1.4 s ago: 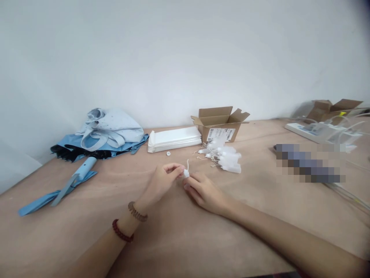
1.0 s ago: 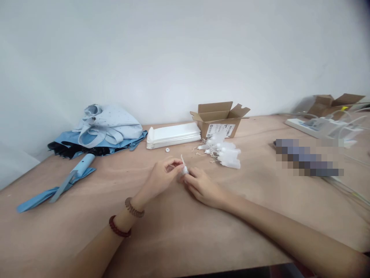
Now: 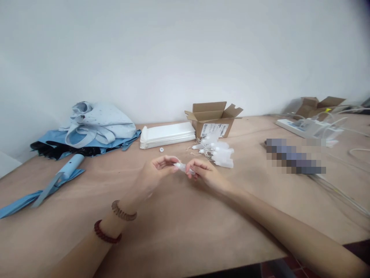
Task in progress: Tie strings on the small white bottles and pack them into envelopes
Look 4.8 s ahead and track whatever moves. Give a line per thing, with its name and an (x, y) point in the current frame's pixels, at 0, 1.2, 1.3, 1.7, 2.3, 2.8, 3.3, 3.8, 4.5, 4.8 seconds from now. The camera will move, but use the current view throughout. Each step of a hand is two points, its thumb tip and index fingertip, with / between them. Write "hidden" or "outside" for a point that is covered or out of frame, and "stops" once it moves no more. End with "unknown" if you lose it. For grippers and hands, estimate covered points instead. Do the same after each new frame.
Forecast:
small translucent white bottle: (186, 168) (187, 172) (189, 170) (190, 165) (189, 165) (187, 166) (188, 165) (188, 169) (213, 139) (215, 137)
left hand: (179, 168)/(179, 163) (181, 169)/(182, 171) (181, 169)/(183, 169) (181, 166)/(182, 167) (183, 168)/(184, 171) (182, 169)/(184, 176) (181, 164)/(182, 177) (183, 170)/(183, 182) (157, 154)/(161, 155) (159, 155)/(163, 148)
right hand: (189, 166)/(188, 173) (190, 168)/(190, 175) (191, 166)/(191, 173) (189, 167)/(185, 163) (191, 163)/(186, 166) (190, 164)/(188, 171) (191, 162)/(193, 172) (191, 164)/(196, 176) (216, 137)/(213, 137) (222, 138)/(219, 131)

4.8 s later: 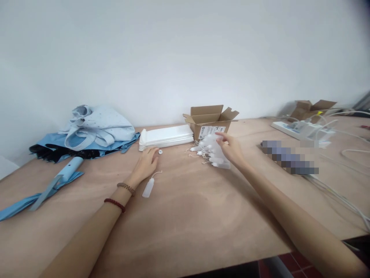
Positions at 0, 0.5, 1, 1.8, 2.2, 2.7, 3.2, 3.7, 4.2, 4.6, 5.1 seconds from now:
small translucent white bottle: (149, 188) (149, 188) (149, 188) (149, 188) (150, 190) (179, 173) (185, 171) (181, 173) stops
small white nozzle cap: (160, 151) (159, 152) (158, 152) (157, 156) (156, 157) (164, 161) (174, 175) (173, 175) (173, 168) (176, 167) (178, 169)
left hand: (157, 157)/(161, 150) (158, 157)/(164, 151) (156, 157)/(162, 152) (156, 157)/(164, 156) (155, 158)/(161, 154) (165, 163)/(166, 158) (169, 166)/(170, 166) (174, 173)/(175, 175) (174, 167)/(176, 169) (175, 169)/(178, 168) (175, 172)/(181, 170)
right hand: (219, 140)/(215, 134) (219, 141)/(214, 136) (220, 140)/(214, 135) (167, 185)/(162, 179) (148, 193)/(149, 192) (178, 181)/(173, 177) (186, 177)/(180, 175) (183, 180)/(179, 164) (182, 180)/(176, 167) stops

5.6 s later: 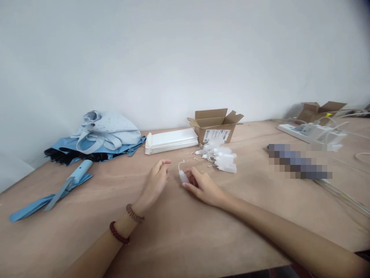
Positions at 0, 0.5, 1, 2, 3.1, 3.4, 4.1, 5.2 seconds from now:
small white nozzle cap: (181, 172) (179, 171) (180, 172) (186, 172) (168, 178) (173, 175) hidden (182, 174)
right hand: (186, 184)/(184, 177) (186, 181)/(185, 176) (187, 181)/(185, 174) (187, 184)/(186, 177) (184, 184)/(180, 177) (183, 186)/(182, 182) (180, 188)/(182, 185) (190, 178)/(190, 179)

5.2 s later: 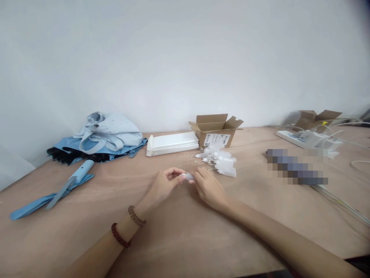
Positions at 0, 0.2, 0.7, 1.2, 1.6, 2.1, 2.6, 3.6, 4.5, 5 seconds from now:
small translucent white bottle: (190, 177) (191, 176) (191, 176) (192, 176) (192, 177) (193, 176) (195, 177) (198, 171) stops
small white nozzle cap: (184, 176) (184, 174) (185, 176) (185, 175) (185, 176) (187, 175) (188, 177) (193, 169) stops
left hand: (186, 176)/(186, 176) (186, 174)/(185, 169) (187, 176)/(187, 177) (185, 173)/(187, 178) (186, 174)/(186, 184) (189, 177)/(192, 177) (187, 174)/(185, 188) (188, 173)/(187, 179) (186, 172)/(187, 176) (188, 171)/(189, 176)
right hand: (191, 180)/(191, 182) (192, 178)/(191, 181) (193, 179)/(190, 177) (194, 179)/(190, 168) (192, 181)/(193, 180) (195, 172)/(197, 177) (194, 177)/(193, 179) (198, 171)/(193, 169) stops

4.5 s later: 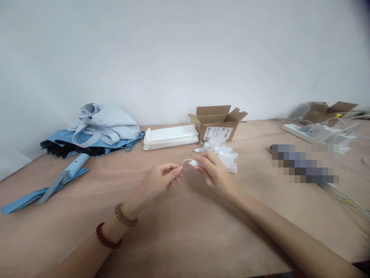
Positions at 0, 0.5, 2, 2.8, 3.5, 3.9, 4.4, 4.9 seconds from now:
right hand: (198, 167)/(190, 162) (195, 169)/(189, 164) (192, 170)/(188, 167) (193, 170)/(188, 167) stops

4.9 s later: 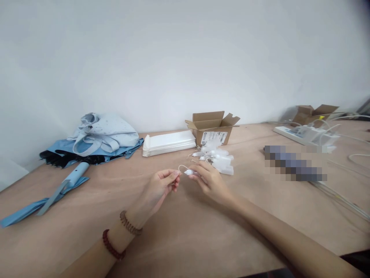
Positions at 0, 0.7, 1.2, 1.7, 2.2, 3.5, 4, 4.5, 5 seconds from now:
small translucent white bottle: (193, 173) (194, 174) (194, 173) (193, 175) (189, 181) (188, 180) (169, 162) (169, 160) (168, 158)
small white nozzle cap: (188, 172) (188, 172) (188, 172) (188, 173) (185, 179) (183, 180) (162, 163) (162, 162) (162, 160)
left hand: (180, 173)/(181, 178) (180, 172)/(181, 178) (180, 172)/(181, 178) (181, 173)/(181, 179) (183, 177)/(181, 185) (180, 180)/(178, 186) (160, 163)/(159, 169) unknown
right hand: (192, 176)/(186, 173) (192, 175)/(187, 171) (192, 176)/(188, 172) (192, 176)/(187, 173) (189, 181)/(186, 181) (188, 182)/(184, 182) (202, 168)/(204, 166) (207, 173)/(211, 169) (216, 173)/(213, 173)

